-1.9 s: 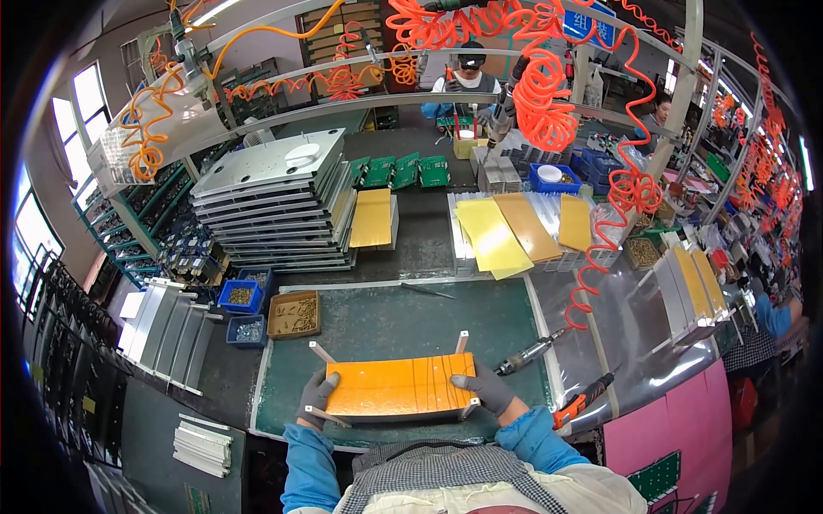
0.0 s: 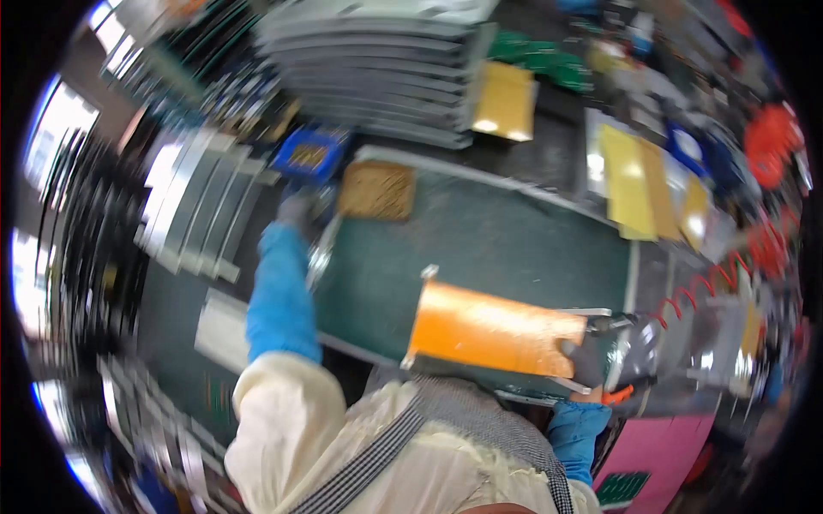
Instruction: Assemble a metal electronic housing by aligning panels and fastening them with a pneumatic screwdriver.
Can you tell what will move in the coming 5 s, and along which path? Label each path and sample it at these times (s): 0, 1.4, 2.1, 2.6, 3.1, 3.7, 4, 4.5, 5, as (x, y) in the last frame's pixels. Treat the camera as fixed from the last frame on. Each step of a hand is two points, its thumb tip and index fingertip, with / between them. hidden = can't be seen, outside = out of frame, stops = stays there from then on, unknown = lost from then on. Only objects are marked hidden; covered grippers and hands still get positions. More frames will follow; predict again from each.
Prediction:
pneumatic screwdriver: (615, 323) (615, 323) (615, 323) (615, 323) (615, 323) (615, 323) (615, 323) (601, 324) (639, 326)
left hand: (302, 210)/(304, 203) (302, 203)/(303, 200) (305, 192)/(304, 192) (266, 178)/(273, 172) (282, 268)/(305, 248) (536, 308)/(537, 299) (529, 308)/(534, 296) (521, 308)/(526, 300) (526, 300)/(529, 299)
right hand: (564, 343)/(560, 314) (551, 346)/(551, 317) (558, 347)/(555, 317) (554, 344)/(555, 312) (547, 345)/(551, 311) (553, 340)/(553, 311) (552, 333)/(558, 308) (590, 310)/(619, 329) (637, 335)/(636, 311)

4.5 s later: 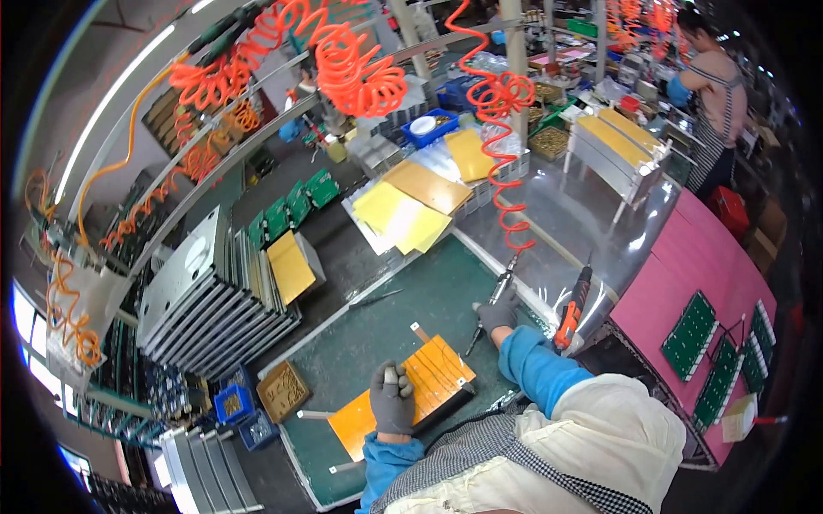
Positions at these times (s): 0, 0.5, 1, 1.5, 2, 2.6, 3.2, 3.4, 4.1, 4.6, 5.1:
pneumatic screwdriver: (495, 301) (485, 280) (451, 300) (420, 320) (417, 317) (393, 334) (388, 333) (391, 328) (406, 324) (423, 355) (408, 361)
right hand: (478, 304)/(517, 283) (495, 286)/(481, 272) (437, 295)/(420, 269) (414, 313)/(400, 288) (401, 330)/(394, 300) (383, 354)/(368, 328) (378, 355)/(366, 332) (379, 342)/(364, 319) (400, 316)/(387, 289) (415, 375)/(399, 346) (403, 387)/(387, 360)

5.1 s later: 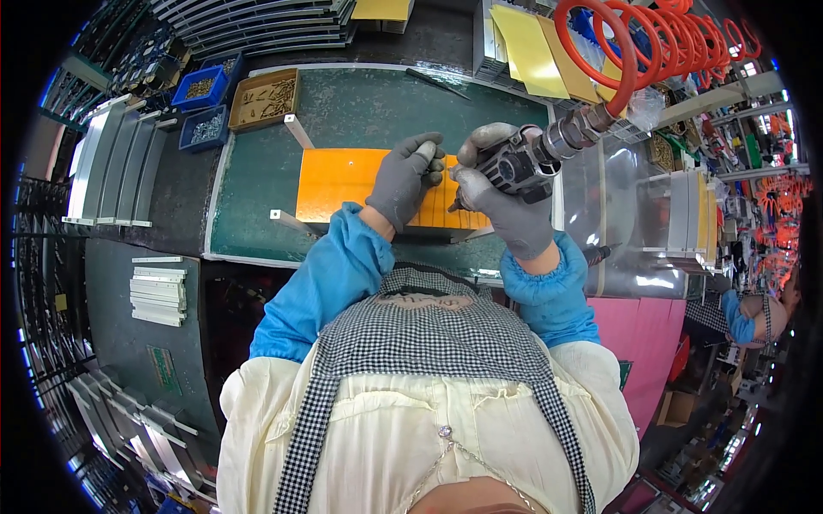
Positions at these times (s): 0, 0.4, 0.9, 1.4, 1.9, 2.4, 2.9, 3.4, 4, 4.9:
pneumatic screwdriver: (517, 162) (527, 166) (557, 121) (471, 56) (368, 81) (339, 74) (325, 73) (472, 30) (531, 86) (339, 140)
left hand: (430, 146)/(440, 137) (430, 146)/(435, 140) (426, 135)/(439, 153) (428, 152)/(434, 138) (431, 150)/(438, 139) (409, 159)/(425, 148) (416, 192)/(419, 165) (409, 143)/(413, 143) (403, 131)/(420, 144) (448, 149)/(443, 132)
right hand: (463, 182)/(476, 138) (475, 176)/(490, 129) (546, 101)/(563, 75) (459, 53)/(465, 14) (351, 101)/(351, 63) (315, 127)/(315, 89) (305, 128)/(305, 83) (430, 78)/(412, 62) (509, 75)/(525, 46) (327, 179)/(317, 124)

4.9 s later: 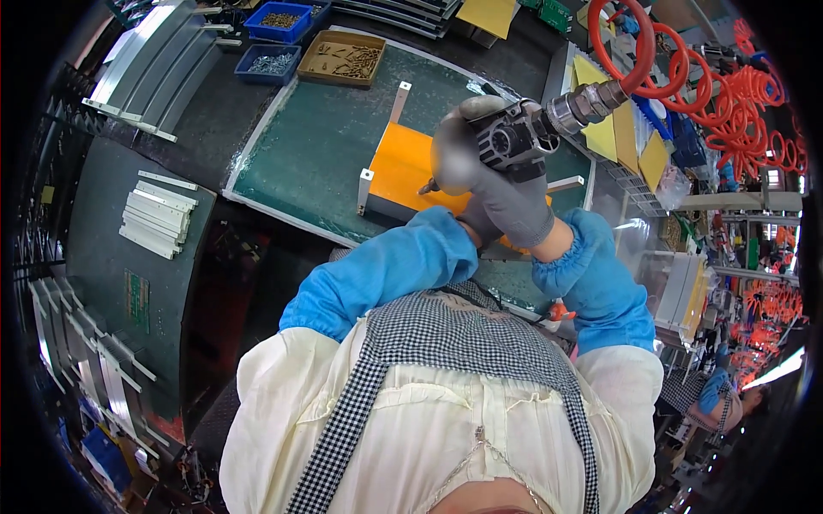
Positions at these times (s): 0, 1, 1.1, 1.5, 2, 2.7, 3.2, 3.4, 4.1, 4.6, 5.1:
metal housing with orange panel and legs: (450, 193) (450, 193) (450, 193) (450, 193) (450, 193) (477, 198) (559, 115) (582, 104) (513, 166) (480, 175) (475, 177)
pneumatic screwdriver: (512, 137) (510, 126) (607, 126) (614, 209) (597, 235) stops
pale yellow sheet: (595, 116) (595, 116) (595, 116) (595, 116) (595, 116) (595, 116) (595, 116) (595, 116) (595, 116) (610, 107) (613, 104)
left hand: (516, 172)/(517, 156) (517, 182)/(521, 168) (525, 181)/(528, 170) (511, 168)/(522, 158) (328, 113)/(333, 123) (458, 67)/(466, 76) (410, 36)/(434, 53) (406, 26)/(425, 35) (373, 105)/(381, 92) (379, 105)/(385, 93) (375, 108)/(377, 98)
right hand: (454, 162)/(464, 107) (450, 145)/(467, 96) (540, 123)/(548, 79) (597, 203)/(613, 193) (542, 216)/(552, 214) (507, 201)/(487, 205) (604, 145)/(588, 126) (617, 160)/(621, 119) (535, 263)/(549, 222) (591, 165)/(615, 151) (638, 174)/(645, 168)

